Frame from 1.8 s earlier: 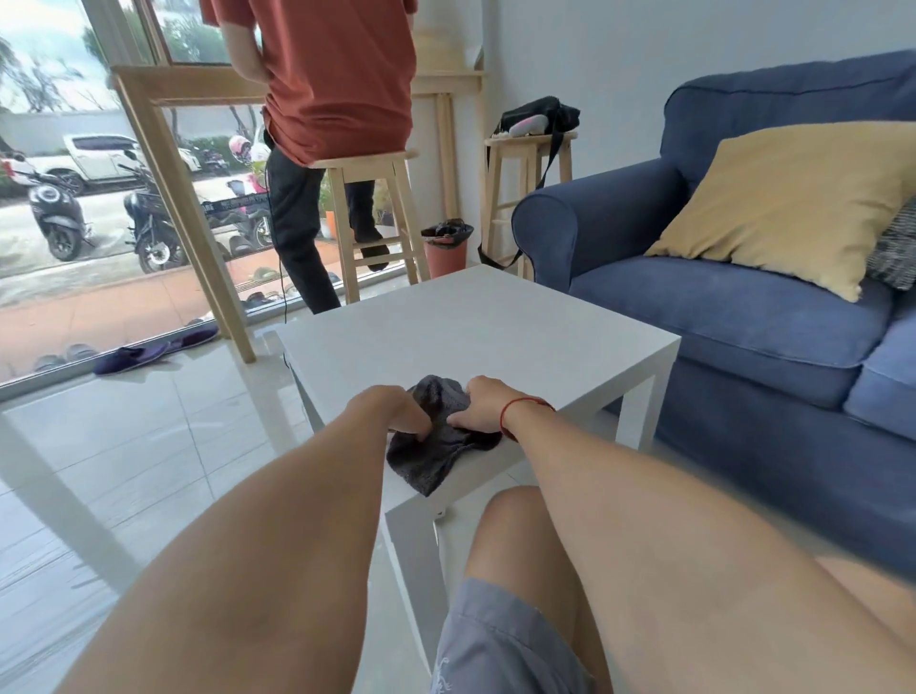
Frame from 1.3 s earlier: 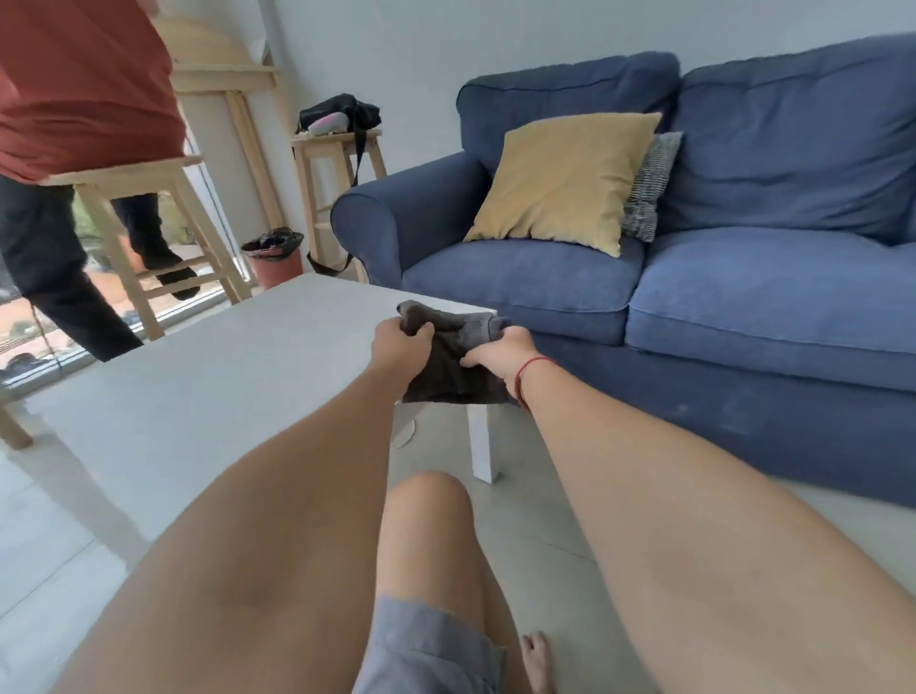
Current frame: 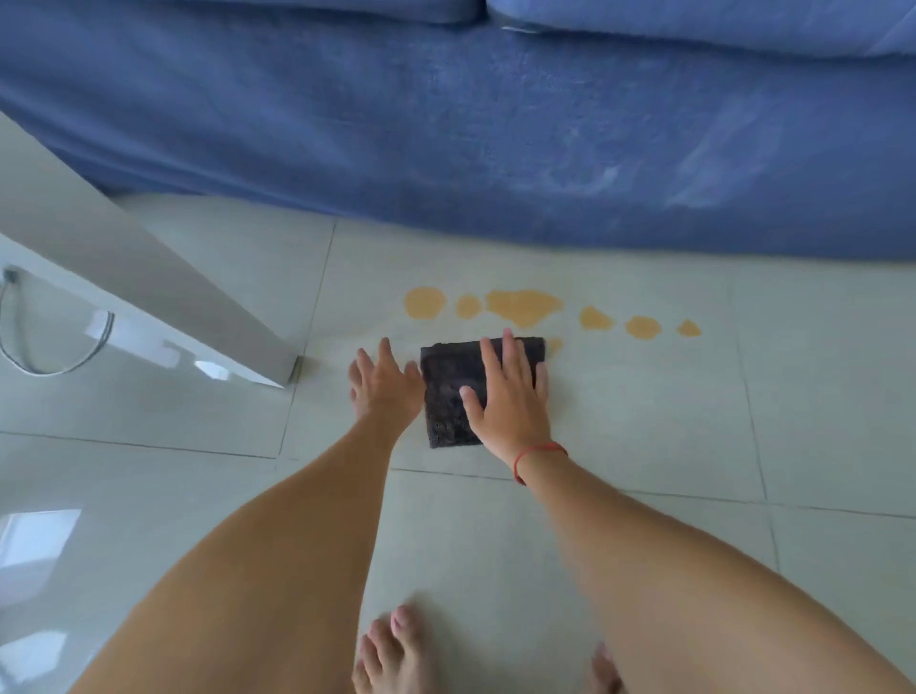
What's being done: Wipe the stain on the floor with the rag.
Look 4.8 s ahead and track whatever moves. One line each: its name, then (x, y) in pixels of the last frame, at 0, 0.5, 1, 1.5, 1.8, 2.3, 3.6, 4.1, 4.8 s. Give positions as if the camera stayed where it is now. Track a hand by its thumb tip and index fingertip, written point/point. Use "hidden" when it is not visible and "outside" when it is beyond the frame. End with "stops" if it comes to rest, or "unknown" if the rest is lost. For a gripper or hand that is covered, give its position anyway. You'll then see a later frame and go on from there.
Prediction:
dark gray rag: (479, 391) (512, 355) (466, 380) (496, 336) (485, 369) (457, 318) (505, 334) (490, 351) (563, 363)
left hand: (408, 361)/(380, 337) (391, 346)/(366, 312) (391, 345)/(368, 311) (389, 347)/(369, 312) (371, 337)/(365, 309) (366, 347)/(348, 313) stops
right hand: (467, 384)/(487, 338) (484, 345)/(494, 315) (440, 390)/(438, 360) (460, 322)/(474, 296) (460, 376)/(460, 350) (420, 305)/(430, 278) (466, 317)/(483, 293) (463, 352)/(460, 327) (533, 358)/(540, 335)

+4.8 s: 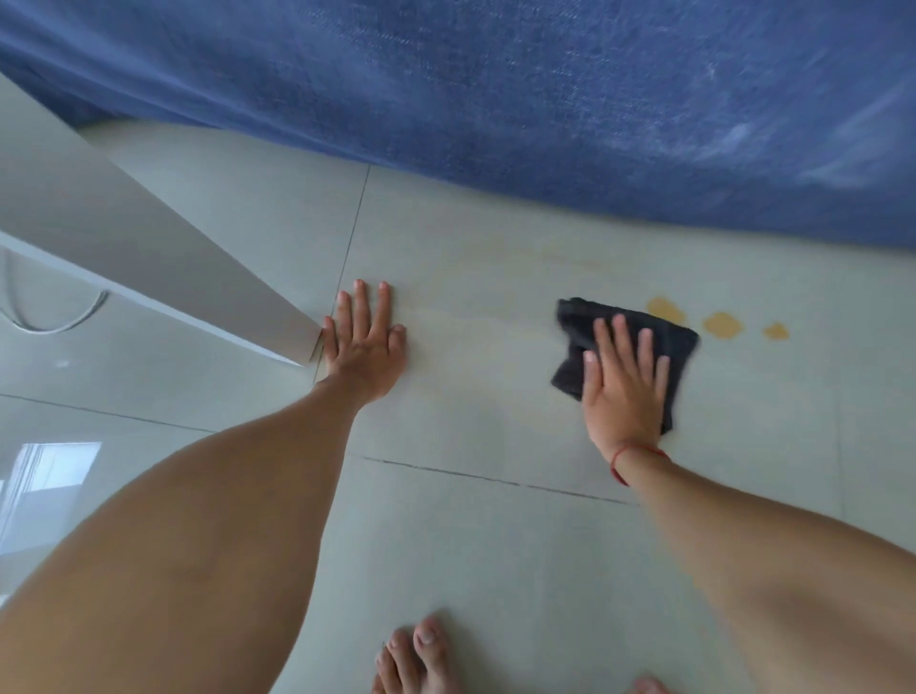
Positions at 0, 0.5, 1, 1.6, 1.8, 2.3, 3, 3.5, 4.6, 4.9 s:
dark gray rag: (624, 361) (549, 298) (613, 317) (563, 350) (677, 382) (707, 339) (748, 329) (713, 393) (665, 353) (589, 298)
left hand: (393, 326)/(379, 282) (460, 294)/(439, 252) (407, 294)/(381, 257) (415, 293)/(388, 253) (512, 298)/(485, 250) (572, 323)/(551, 276) (570, 321)/(552, 275) (509, 303)/(488, 258) (422, 300)/(401, 259) (423, 302)/(403, 265)
right hand: (591, 353)/(599, 325) (510, 289)/(512, 262) (575, 296)/(587, 267) (538, 361)/(530, 332) (645, 376)/(652, 346) (669, 311)/(685, 282) (712, 300)/(730, 276) (686, 383)/(676, 360) (632, 336)/(640, 307) (545, 276)/(558, 247)

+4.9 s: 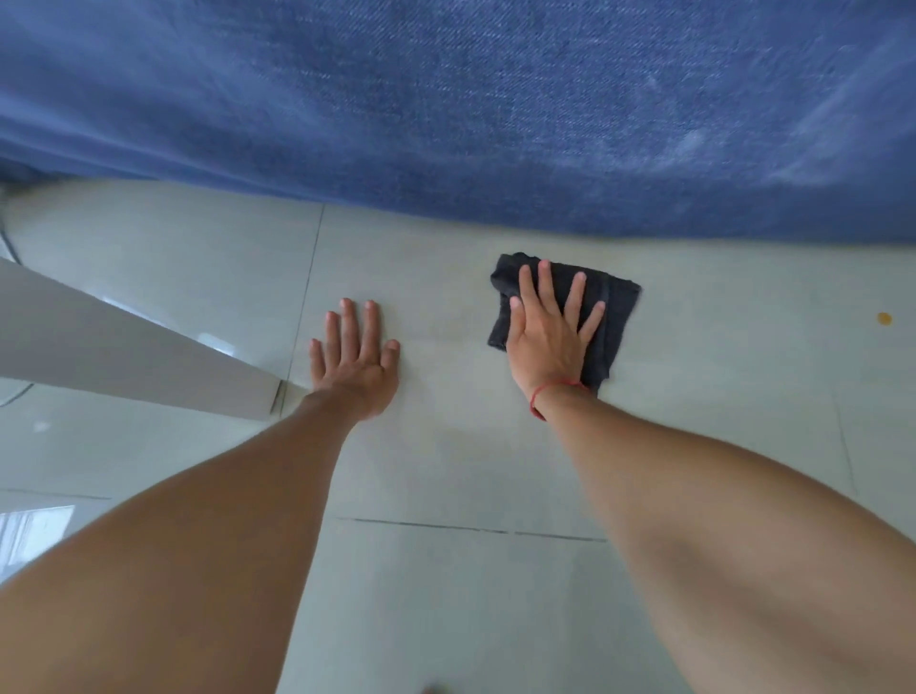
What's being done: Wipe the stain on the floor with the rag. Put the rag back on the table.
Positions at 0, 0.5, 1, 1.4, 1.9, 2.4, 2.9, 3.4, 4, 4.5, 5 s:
dark gray rag: (564, 319) (530, 390) (501, 359) (452, 379) (425, 342) (513, 365) (414, 355) (628, 376) (533, 367) (528, 373) (539, 506)
left hand: (389, 339)/(366, 301) (400, 396)/(329, 333) (404, 456)/(303, 364) (406, 453)/(302, 367) (407, 458)/(305, 371) (407, 459)/(305, 368) (408, 458)/(303, 366) (411, 457)/(305, 366) (417, 440)/(348, 357) (527, 366)/(475, 346) (544, 523)/(487, 491)
right hand: (516, 301)/(527, 269) (501, 410)/(496, 378) (448, 355)/(451, 316) (420, 412)/(404, 383) (370, 355)/(367, 317) (479, 388)/(471, 355) (363, 387)/(354, 351) (596, 379)/(603, 342) (510, 368)/(523, 330) (558, 364)/(584, 365) (586, 508)/(607, 496)

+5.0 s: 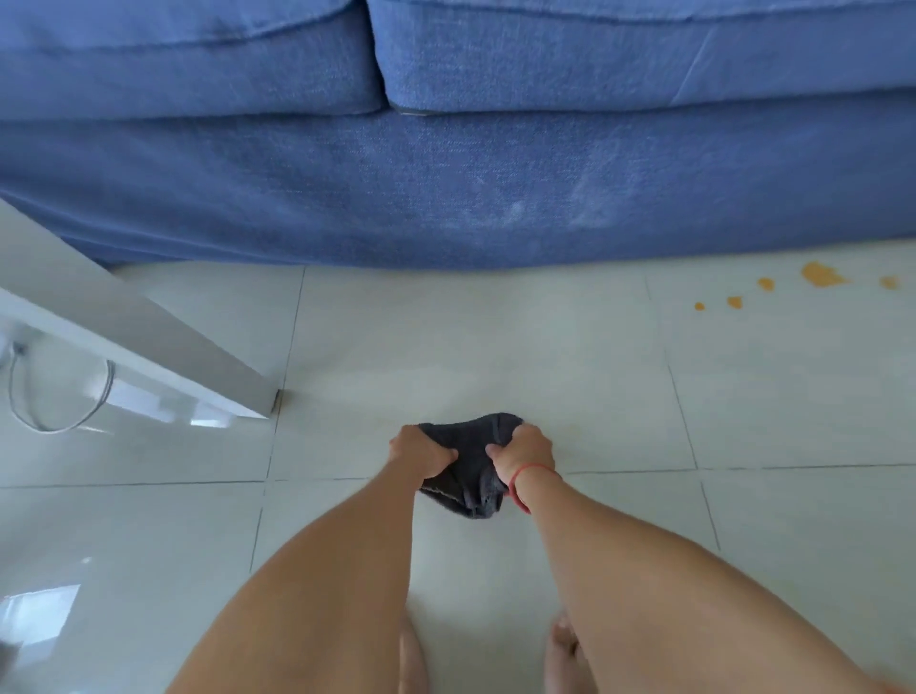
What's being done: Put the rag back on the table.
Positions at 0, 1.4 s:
dark gray rag: (471, 462) outside

